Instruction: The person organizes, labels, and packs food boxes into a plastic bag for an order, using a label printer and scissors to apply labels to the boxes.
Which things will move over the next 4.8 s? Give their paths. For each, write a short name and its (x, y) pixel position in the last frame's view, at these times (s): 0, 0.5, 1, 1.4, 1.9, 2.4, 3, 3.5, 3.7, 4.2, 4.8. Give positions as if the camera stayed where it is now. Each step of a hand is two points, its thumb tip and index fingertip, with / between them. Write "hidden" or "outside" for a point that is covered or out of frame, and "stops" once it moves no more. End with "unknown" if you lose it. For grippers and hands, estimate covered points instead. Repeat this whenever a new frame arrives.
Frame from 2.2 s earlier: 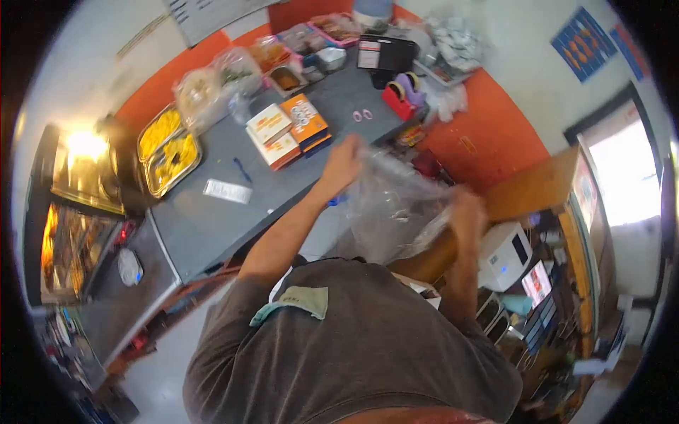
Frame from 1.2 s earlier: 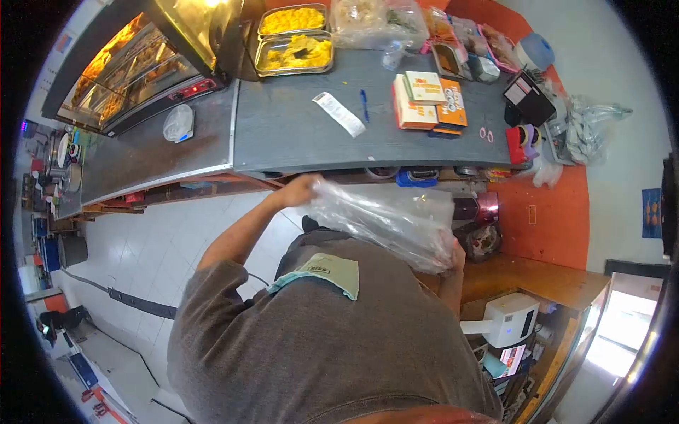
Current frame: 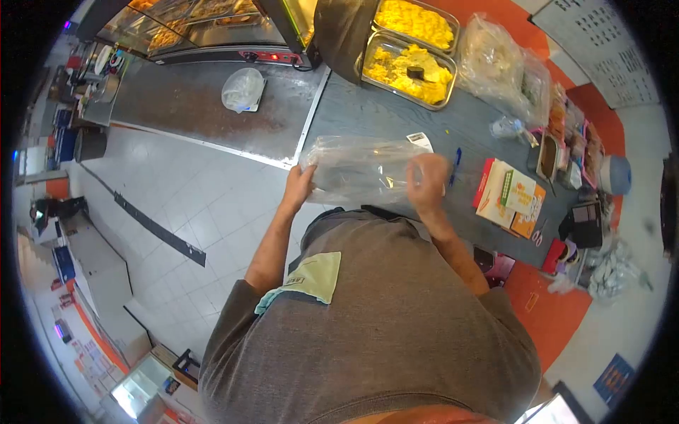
large clear plastic bag: (363, 170) (355, 155) (352, 156) (356, 154) (362, 162) (362, 162) (360, 155) (360, 154) stops
dark transparent tray lid: (342, 37) (342, 37) (342, 37) (397, 44) (397, 60) (412, 53) stops
white printed order label: (421, 143) (421, 143) (421, 143) (421, 143) (421, 143) (421, 143) (421, 143) (421, 143) (421, 143) (466, 187) (496, 192)
left hand: (313, 163)/(316, 172) (352, 160)/(352, 145) (320, 168)/(328, 154) (335, 176)/(336, 156) (356, 61)/(348, 60) (390, 48)/(368, 37) (363, 91)/(358, 91) (329, 169)/(337, 150) (362, 170)/(360, 155) (473, 196)/(472, 179) (512, 189)/(493, 174)
right hand: (406, 167)/(415, 155) (374, 180)/(362, 139) (372, 26)/(396, 22) (453, 89)/(443, 89) (465, 100)/(454, 106) (462, 92)/(463, 98) (401, 113)/(405, 110) (377, 159)/(370, 140) (415, 159)/(421, 155) (523, 258)/(521, 259) (543, 217)/(537, 216)

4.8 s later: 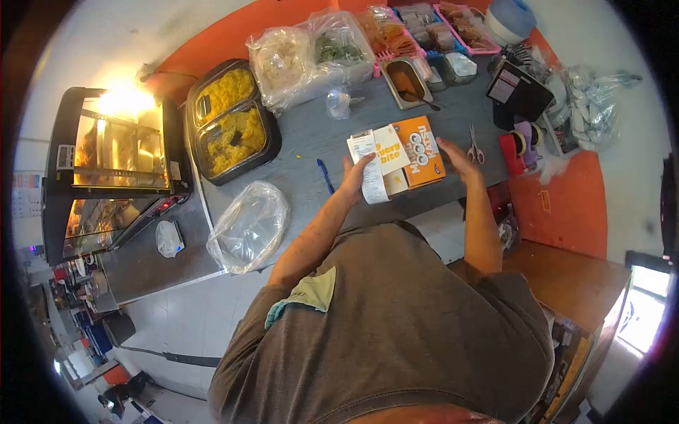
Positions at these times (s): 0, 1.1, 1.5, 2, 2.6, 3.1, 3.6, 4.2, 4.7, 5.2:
large clear plastic bag: (249, 227) (249, 227) (236, 244) (261, 207) (239, 220) (237, 226) (237, 226) (261, 239) (245, 255) (232, 235)
white printed order label: (368, 167) (292, 195) hidden hidden hidden hidden hidden hidden hidden hidden
pair of orange and blue food boxes: (420, 152) (461, 177) (249, 220) (233, 240) (235, 243) (228, 242) stops
cream food box with yellow lettering: (390, 180) (390, 180) (390, 180) (390, 180) (390, 180) (390, 180) (378, 161) (239, 218) (242, 220) (248, 215)
small cream and green food box: (389, 148) (389, 148) (389, 148) (389, 148) (389, 148) (387, 145) (438, 165) stops
left hand: (371, 155)/(355, 154) (294, 193)/(272, 178) (209, 263)/(207, 270) (236, 262)/(235, 261) (217, 265)/(219, 270) (238, 249)/(215, 237) (240, 255)/(214, 239) (295, 250)/(285, 228) (284, 251)/(268, 227) (285, 242)/(262, 220)
right hand: (441, 140)/(443, 143) (488, 192)/(478, 176) (254, 207)/(249, 214) (230, 242)/(230, 222) (231, 246)/(233, 229) (372, 159)/(387, 130) (384, 155)/(405, 133) (235, 230)/(231, 205) (243, 196)/(244, 186) (215, 195)/(218, 185)

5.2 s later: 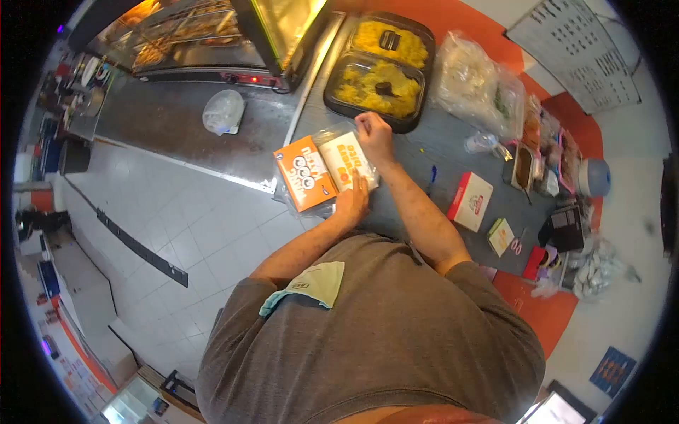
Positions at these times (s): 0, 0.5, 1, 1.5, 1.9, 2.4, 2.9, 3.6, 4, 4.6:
white printed order label: hidden hidden hidden hidden hidden hidden hidden (315, 180) (310, 172) (297, 162)
red and white food box: (470, 201) (470, 201) (477, 202) (365, 198) (347, 166) (349, 151) (345, 157) stops
small cream and green food box: (501, 236) (501, 236) (501, 236) (501, 236) (501, 236) (501, 236) (501, 236) (498, 228) (473, 198) (322, 152)
left hand: (365, 210)/(360, 176) (366, 211)/(362, 179) (379, 223)/(378, 188) (369, 226)/(372, 204) (374, 226)/(378, 200) (374, 228)/(373, 198) (379, 230)/(384, 198) (304, 169)/(303, 161) (310, 173)/(303, 160) (320, 191)/(288, 152)
right hand: (356, 123)/(363, 116) (358, 147)/(357, 133) (459, 203)/(484, 195) (380, 206)/(362, 173) (351, 175)/(353, 149) (339, 167)/(352, 139) (378, 154)/(379, 128) (482, 227)/(501, 232) (462, 212)/(484, 202) (307, 176)/(317, 147)

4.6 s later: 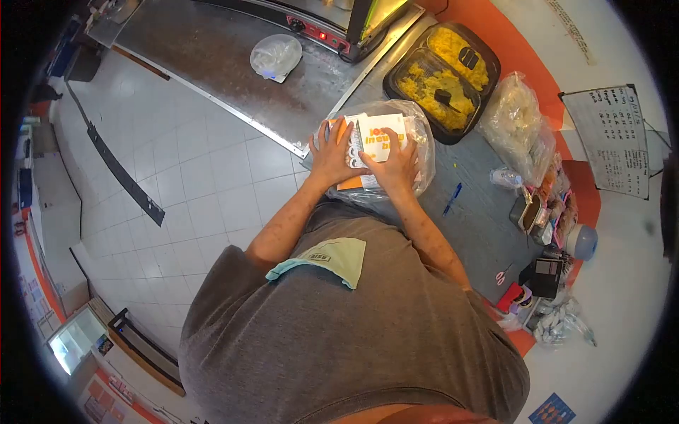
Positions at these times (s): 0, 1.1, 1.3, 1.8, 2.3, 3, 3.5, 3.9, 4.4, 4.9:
large clear plastic bag: (384, 154) (484, 201) (520, 247) (475, 191) (491, 210) (493, 204) (497, 204) (495, 201) (496, 199) (498, 204)
white printed order label: (354, 138) (452, 166) stops
small cream and green food box: (383, 137) (463, 209) stops
left hand: (367, 174)/(349, 124) (461, 191)/(472, 124) (543, 214)/(527, 172) (413, 62)/(431, 62) (502, 61)/(469, 81) (507, 61)/(478, 80) (515, 71)/(487, 88) (500, 59)/(476, 84) (499, 57)/(476, 80) (488, 75)/(481, 101)
right hand: (365, 156)/(386, 132) (567, 253)/(559, 237) (574, 298)/(567, 280) (598, 248)/(591, 248) (552, 179)/(552, 178) (550, 173)/(551, 179) (548, 174)/(547, 180) (552, 169)/(550, 174) (549, 176)/(548, 178) (563, 171)/(560, 172)

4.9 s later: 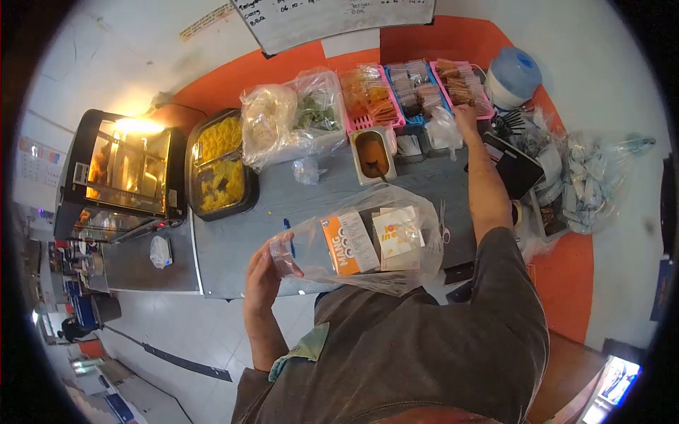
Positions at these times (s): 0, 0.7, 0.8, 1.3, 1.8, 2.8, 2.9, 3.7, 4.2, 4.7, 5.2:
large clear plastic bag: (366, 242) (345, 255) (336, 255) (314, 263) (329, 257) (356, 261) (357, 254) (365, 247) (356, 242) (363, 252) (362, 259)
thin translucent plastic glove: (443, 130) (308, 245) (320, 252) hidden hidden hidden hidden hidden hidden hidden hidden
left hand: (265, 251)/(289, 237) (261, 240)/(277, 220) (262, 247)/(282, 227) (279, 269)/(286, 241) (287, 253)/(291, 245) (329, 245)/(330, 220) (320, 235)/(304, 206) (331, 214)/(339, 217) (350, 237)/(351, 219) (375, 248)/(382, 233) (373, 248)/(381, 230)
right hand: (450, 107)/(451, 109) (334, 239)/(318, 233) (318, 251)/(307, 243) (311, 253)/(302, 241) (354, 244)/(343, 235) (394, 255)/(388, 250) (412, 254)/(414, 254) (428, 266)/(432, 243) (366, 242)/(374, 222) (375, 256)/(387, 233) (319, 271)/(316, 251)

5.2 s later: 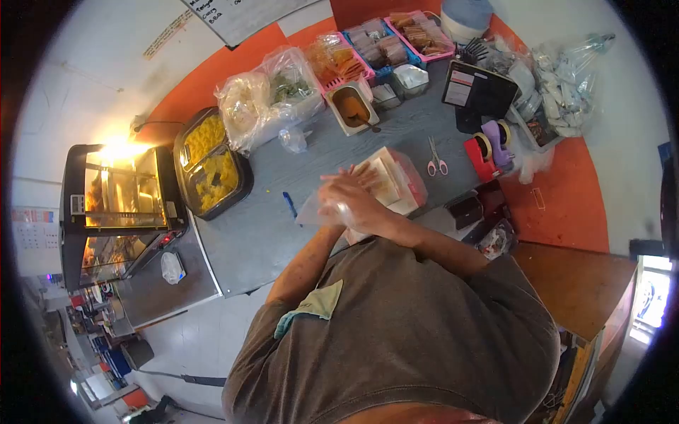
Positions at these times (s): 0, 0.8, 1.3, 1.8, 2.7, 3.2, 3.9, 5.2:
large clear plastic bag: (366, 196) (250, 206) (213, 266) (236, 245) (232, 242) (263, 215) (364, 189) (360, 176)
small knotted clear bag with cup: (294, 139) (294, 139) (294, 139) (287, 140) (280, 144) (340, 183) (371, 168) (392, 156)
left hand: (374, 186)/(377, 168) (129, 189)/(134, 180) (192, 274)/(189, 267) (223, 251)/(228, 248) (220, 245)/(226, 243) (250, 211)/(253, 204) (353, 194)/(353, 192) (360, 198)/(362, 186)
right hand: (327, 215)/(318, 194) (283, 202)/(274, 176) (311, 131)/(312, 129) (299, 129)/(301, 127) (283, 136)/(282, 132) (340, 164)/(339, 155) (356, 149)/(336, 147) (383, 81)/(386, 80)

